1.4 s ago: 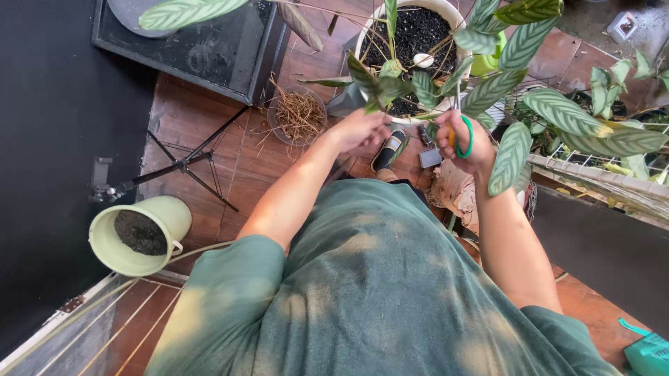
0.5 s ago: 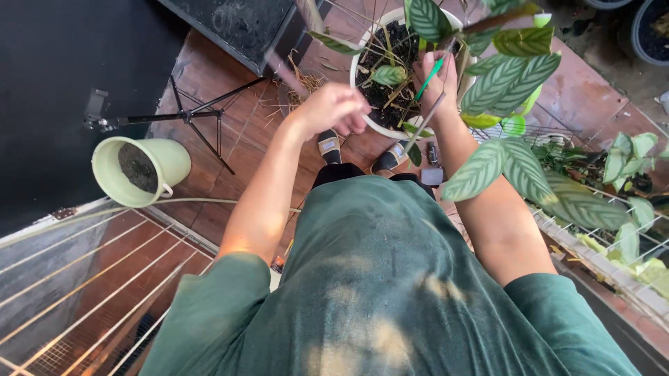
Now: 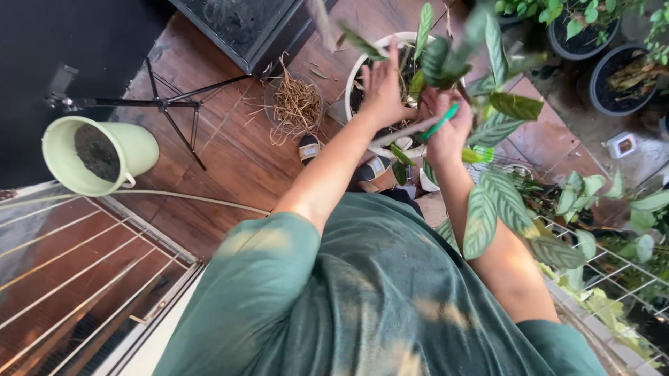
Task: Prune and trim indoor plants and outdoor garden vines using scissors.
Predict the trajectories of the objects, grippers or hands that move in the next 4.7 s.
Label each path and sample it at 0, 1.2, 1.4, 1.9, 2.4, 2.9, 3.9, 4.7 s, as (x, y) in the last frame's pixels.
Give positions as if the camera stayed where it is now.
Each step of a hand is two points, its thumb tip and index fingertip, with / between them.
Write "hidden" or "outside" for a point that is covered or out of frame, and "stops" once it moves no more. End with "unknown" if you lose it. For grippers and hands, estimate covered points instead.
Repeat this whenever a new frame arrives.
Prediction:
green-handled scissors: (444, 118) (420, 95) (423, 96) (422, 99) (425, 98) (425, 96) (425, 102) (425, 104)
plant with striped leaves: (460, 104) (443, 151) (445, 151) (444, 151) (444, 149) (441, 150) (440, 156) (441, 158)
left hand: (422, 115)/(387, 40) (387, 124)/(393, 122) (349, 77)/(352, 74) (352, 84)/(351, 88) (355, 86)/(350, 85) (355, 84)/(356, 89) (341, 79)/(339, 84) (354, 94)/(358, 82)
right hand: (444, 95)/(443, 93) (417, 120)/(433, 107) (413, 123)/(433, 106) stops

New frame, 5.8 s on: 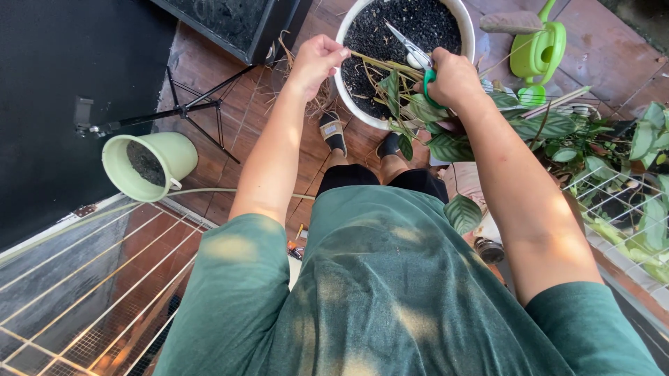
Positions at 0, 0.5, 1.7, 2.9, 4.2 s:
left hand: (347, 52)/(343, 52) (331, 56)/(335, 50) (378, 26)/(374, 25) (390, 25)/(389, 16) (375, 35)/(371, 36)

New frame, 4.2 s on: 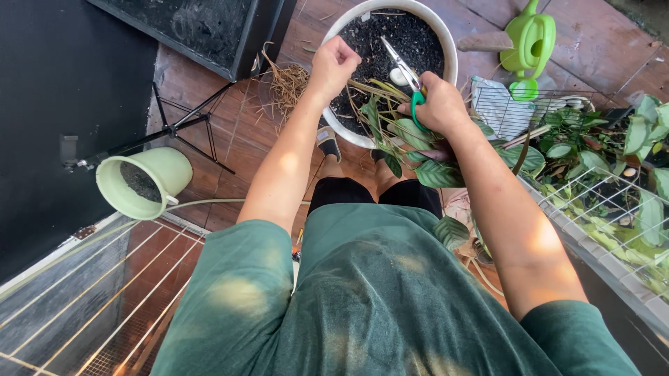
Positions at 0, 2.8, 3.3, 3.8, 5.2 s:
green-handled scissors: (413, 82) (601, 203) (545, 230) (518, 249) (472, 208)
plant with striped leaves: (434, 144) (409, 104) stops
left hand: (357, 57)/(352, 58) outside unknown
right hand: (400, 111)/(422, 92) (600, 179)/(597, 176) (545, 213)/(547, 208) (516, 233)/(518, 226) (467, 193)/(468, 192)

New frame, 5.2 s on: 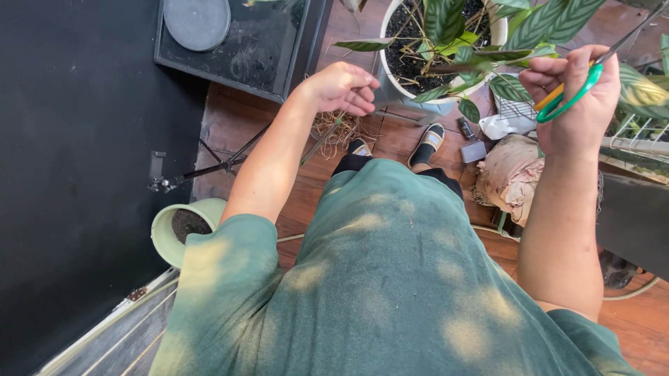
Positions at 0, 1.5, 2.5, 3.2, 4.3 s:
green-handled scissors: (589, 71) (515, 136) (473, 50) (476, 50) (483, 46)
plant with striped leaves: (465, 47) (481, 32) (471, 35) (468, 39) (465, 45)
left hand: (367, 78)/(372, 86) (488, 34)/outside (484, 122)/(490, 120) (437, 99)/(433, 98) (443, 104)/(437, 100)
right hand: (581, 55)/(577, 61) (497, 130)/(499, 131) (457, 58)/(466, 50) (460, 60)/(470, 53) (465, 58)/(475, 52)

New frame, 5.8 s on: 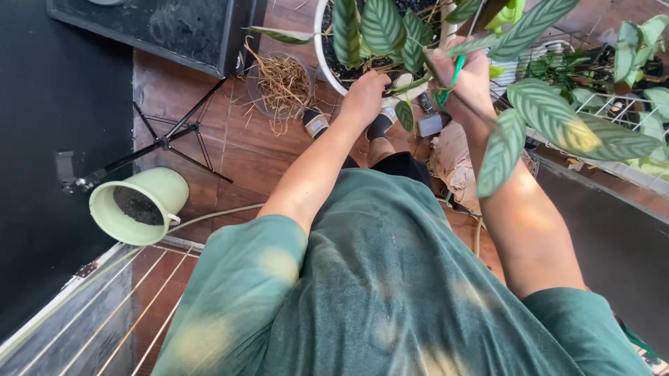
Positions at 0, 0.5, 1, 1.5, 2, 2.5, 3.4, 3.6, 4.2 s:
green-handled scissors: (461, 61) (467, 51) (468, 43) (462, 52) (460, 55) (555, 26) (527, 35) (472, 40) (445, 22)
plant with striped leaves: (418, 50) (437, 44) (429, 43) (414, 46) (418, 50) (422, 43) (372, 29) (364, 39) (338, 51)
left hand: (378, 88)/(387, 80) (392, 89)/(391, 86) (385, 89)/(388, 80) (377, 85)/(379, 73) (260, 99)/(256, 101) (410, 179)/(429, 150) (414, 8)/outside (400, 16)/outside (369, 33)/(342, 11)
right hand: (436, 52)/(448, 48) (441, 52)/(446, 50) (444, 48)/(451, 42) (440, 50)/(451, 39) (439, 42)/(453, 39) (539, 7)/(545, 13) (516, 16)/(517, 22) (460, 42)/(473, 33) (438, 24)/(454, 12)

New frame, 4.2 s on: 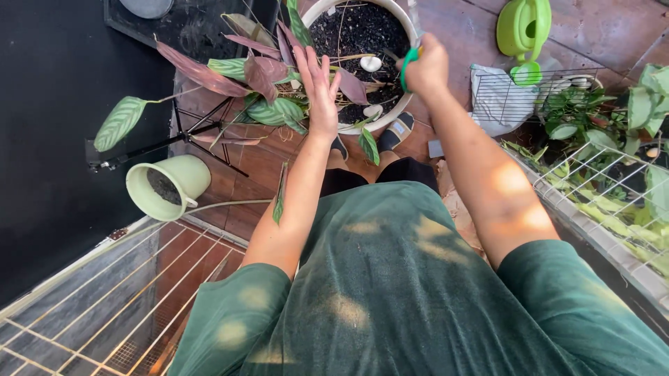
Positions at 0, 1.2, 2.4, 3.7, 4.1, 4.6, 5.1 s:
green-handled scissors: (408, 59) (397, 51) (382, 55) (401, 74) (463, 21) (433, 38) (350, 34)
plant with striped leaves: (274, 86) (269, 90) (272, 83) (325, 75) stops
thin dry stem piece: (353, 56) (353, 56) (352, 52) (366, 64) (388, 77) (385, 39) (197, 37)
left hand: (308, 71)/(297, 47) (303, 72)/(294, 50) (323, 64)/(327, 49) (347, 65)/(345, 60) (369, 80)/(370, 72) (351, 55)/(347, 43) (142, 60)/(140, 58)
right hand: (402, 60)/(416, 50) (398, 58)/(402, 48) (377, 72)/(385, 56) (408, 74)/(406, 60) (426, 45)/(448, 23) (391, 46)/(421, 29) (316, 34)/(342, 23)

